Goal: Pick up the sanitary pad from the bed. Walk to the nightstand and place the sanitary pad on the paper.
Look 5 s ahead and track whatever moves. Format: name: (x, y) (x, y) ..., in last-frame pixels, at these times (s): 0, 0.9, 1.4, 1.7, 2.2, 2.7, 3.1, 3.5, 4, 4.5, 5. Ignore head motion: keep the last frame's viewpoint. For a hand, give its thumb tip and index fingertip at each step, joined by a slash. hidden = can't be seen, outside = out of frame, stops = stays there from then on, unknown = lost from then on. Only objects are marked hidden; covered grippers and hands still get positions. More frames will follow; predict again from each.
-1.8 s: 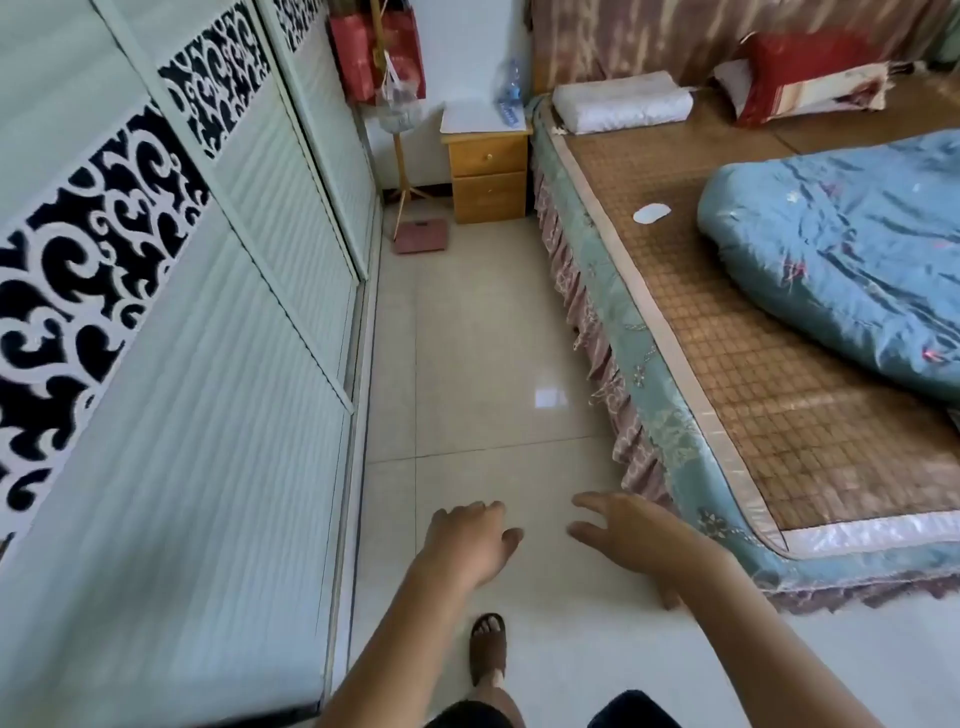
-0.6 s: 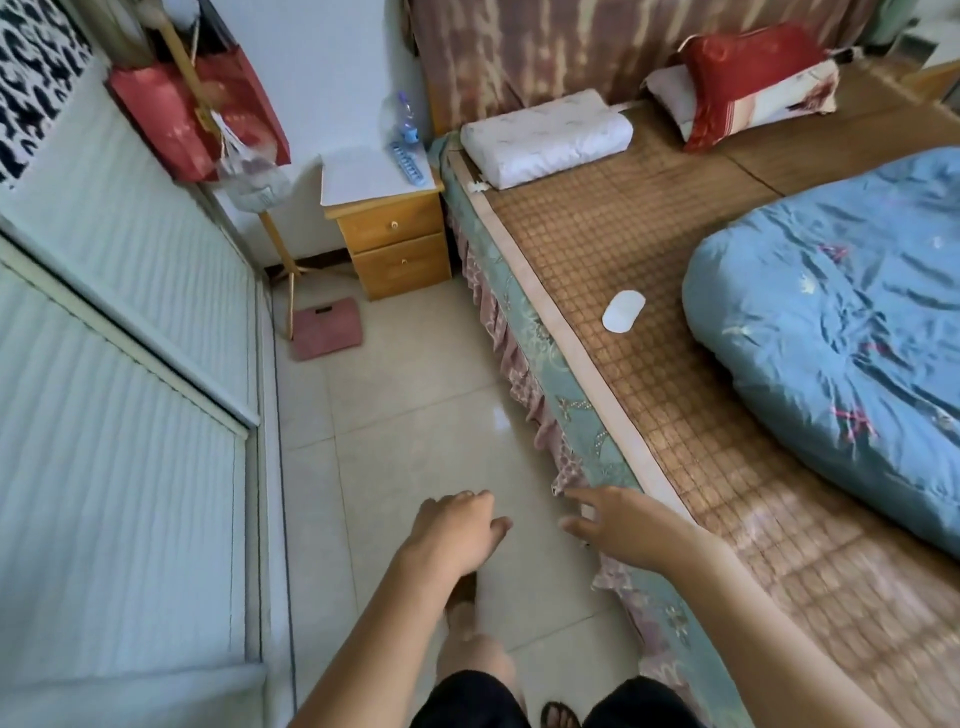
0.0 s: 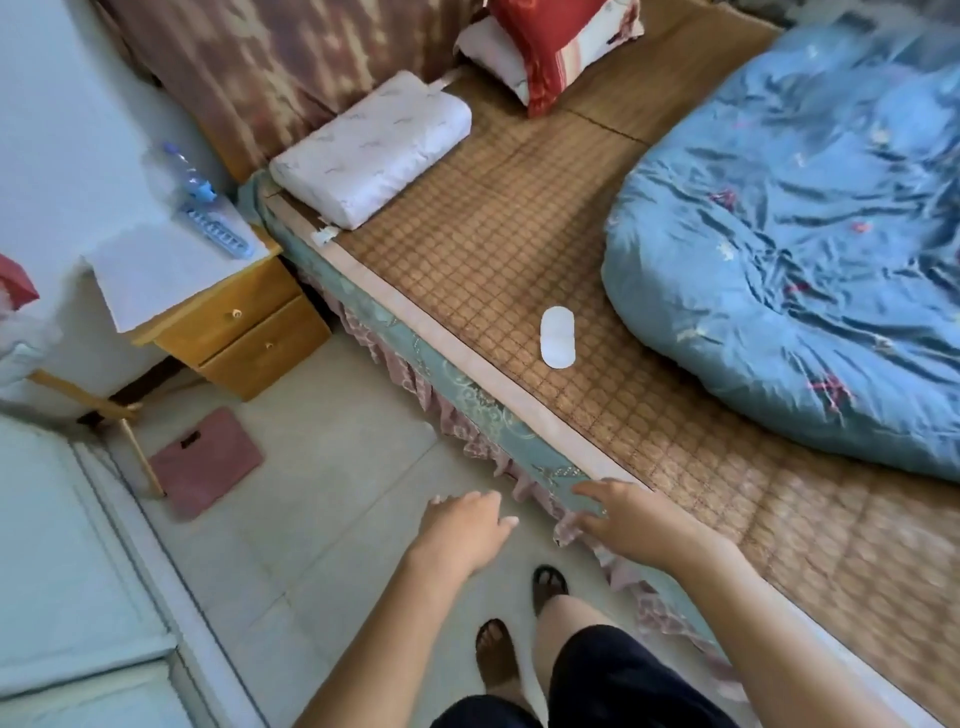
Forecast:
sanitary pad with floral backing: (558, 336) (558, 336) (561, 341) (568, 337) (523, 315) (379, 302) (220, 318) (109, 303) (85, 240) (72, 200) (47, 185)
left hand: (511, 508)/(490, 503) (552, 320)/(541, 331) (563, 336)/(538, 333) (563, 330)/(556, 327) (519, 314)/(515, 311) (370, 305)/(366, 303) (211, 322)/(208, 318) (109, 307)/(101, 300) (86, 247)/(82, 246) (77, 207)/(87, 216) (64, 213)/(72, 213)
right hand: (571, 508)/(562, 484) (575, 336)/(582, 338) (575, 350)/(582, 347) (576, 344)/(582, 342) (556, 312)/(558, 312) (426, 292)/(428, 291) (284, 297)/(287, 295) (183, 292)/(190, 286) (133, 223)/(143, 225) (76, 182)/(85, 191) (59, 171)/(52, 166)

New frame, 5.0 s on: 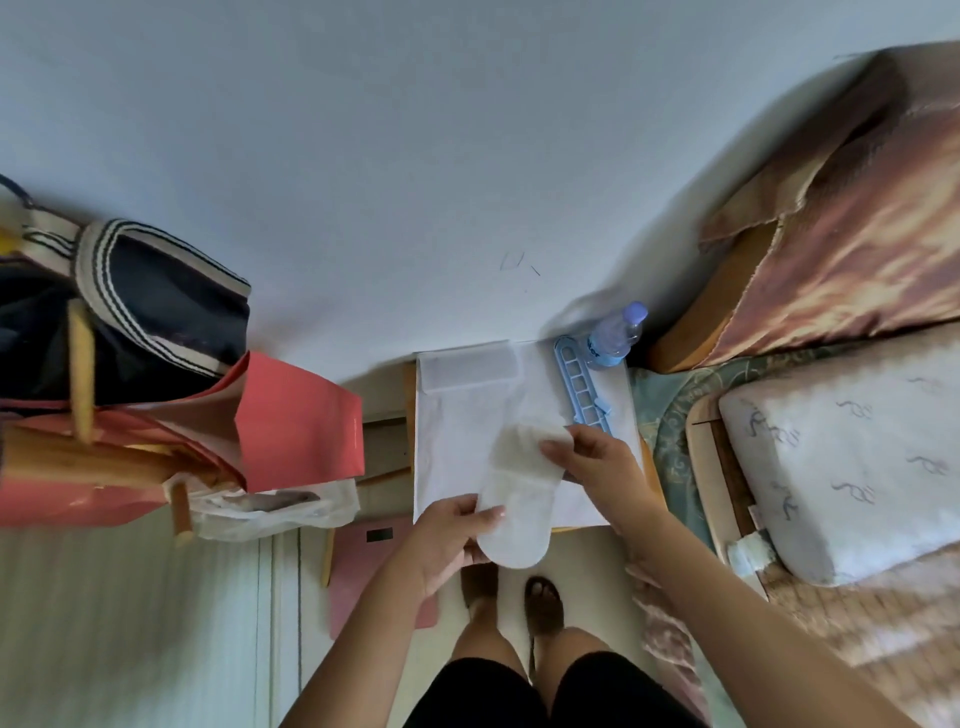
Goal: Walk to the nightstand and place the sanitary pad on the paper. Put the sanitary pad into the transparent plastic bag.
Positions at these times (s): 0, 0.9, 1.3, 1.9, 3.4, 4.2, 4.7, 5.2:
sanitary pad with floral backing: (521, 492) (502, 471) stops
transparent plastic case: (470, 366) (470, 366) (470, 366) (470, 366) (486, 399) (478, 394) stops
left hand: (503, 512)/(508, 504) (497, 468)/(487, 464) (486, 466)/(470, 453) (465, 411)/(457, 413) (466, 406)/(443, 401) (455, 419)/(439, 417) (453, 425)/(434, 417) (481, 465)/(468, 457)
right hand: (541, 445)/(541, 442) (520, 462)/(521, 459) (507, 463)/(512, 456) (489, 390)/(474, 360) (495, 386)/(491, 381) (509, 362)/(479, 347) (505, 399)/(492, 378) (517, 469)/(525, 458)

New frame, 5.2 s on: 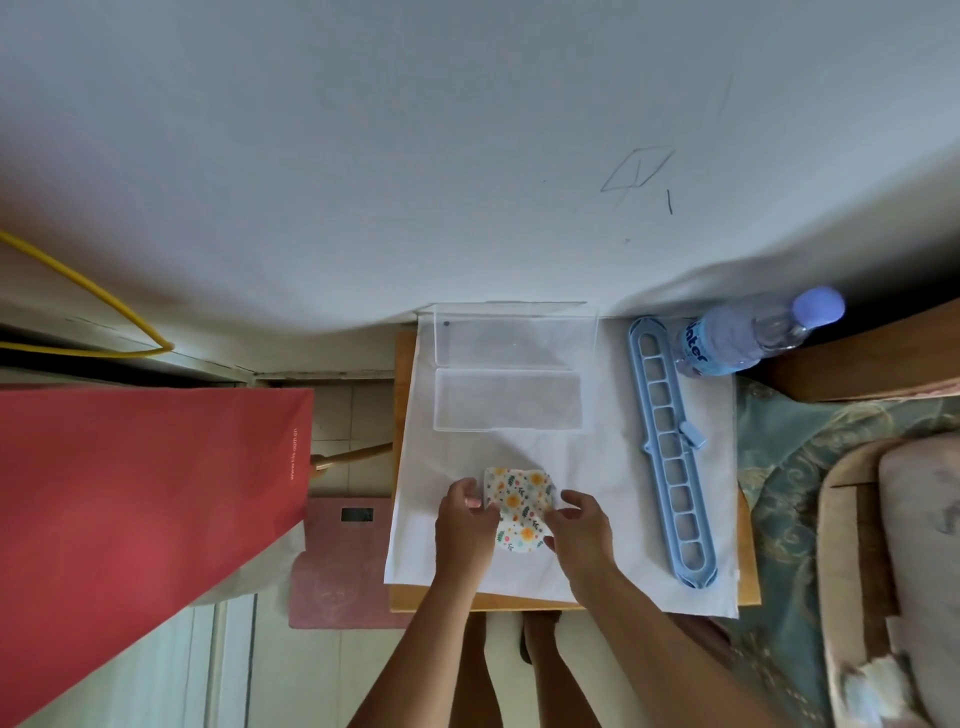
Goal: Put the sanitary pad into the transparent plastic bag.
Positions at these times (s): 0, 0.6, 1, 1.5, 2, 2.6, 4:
sanitary pad with floral backing: (519, 507) (536, 426) (531, 392) stops
left hand: (495, 501)/(477, 480) (458, 503)/(459, 499) (486, 495)/(485, 490) (489, 479)/(484, 472) (490, 486)/(483, 471) (489, 479)/(483, 468) (490, 499)/(498, 429)
right hand: (548, 514)/(560, 494) (559, 425)/(563, 415) (539, 417)/(543, 415) (530, 433)/(537, 400) (506, 443)/(516, 403) (574, 325)/(604, 314) (535, 482)/(538, 412)

